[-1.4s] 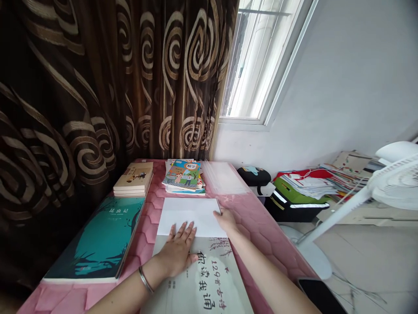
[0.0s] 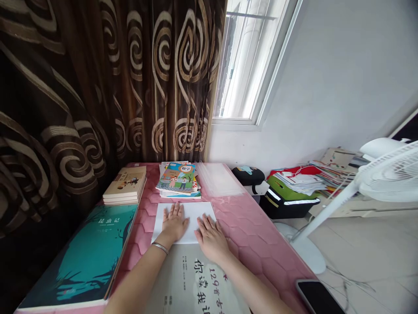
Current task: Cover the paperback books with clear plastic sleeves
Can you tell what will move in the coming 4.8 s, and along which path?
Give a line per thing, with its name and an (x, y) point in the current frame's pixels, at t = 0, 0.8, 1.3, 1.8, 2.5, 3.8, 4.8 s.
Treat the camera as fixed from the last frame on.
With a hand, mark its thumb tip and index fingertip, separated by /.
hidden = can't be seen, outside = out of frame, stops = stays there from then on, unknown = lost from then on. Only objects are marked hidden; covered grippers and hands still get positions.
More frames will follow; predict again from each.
left hand: (187, 218)/(181, 205) (174, 215)/(166, 205) (189, 218)/(186, 206) (177, 217)/(175, 205) (174, 217)/(172, 206) (167, 236)/(165, 224) (167, 237)/(164, 226)
right hand: (197, 230)/(198, 218) (199, 210)/(206, 202) (198, 211)/(205, 203) (175, 212)/(179, 205) (200, 212)/(206, 203) (203, 213)/(205, 205) (156, 220)/(161, 213)

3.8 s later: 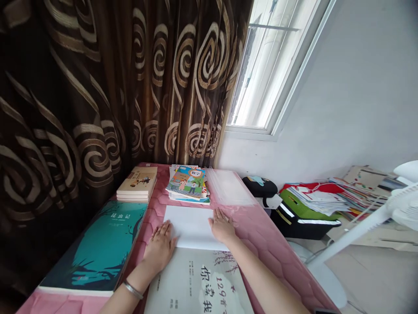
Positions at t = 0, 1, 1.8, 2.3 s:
right hand: (211, 219)/(213, 211) (164, 220)/(169, 214) (163, 220)/(169, 214) (167, 215)/(167, 208)

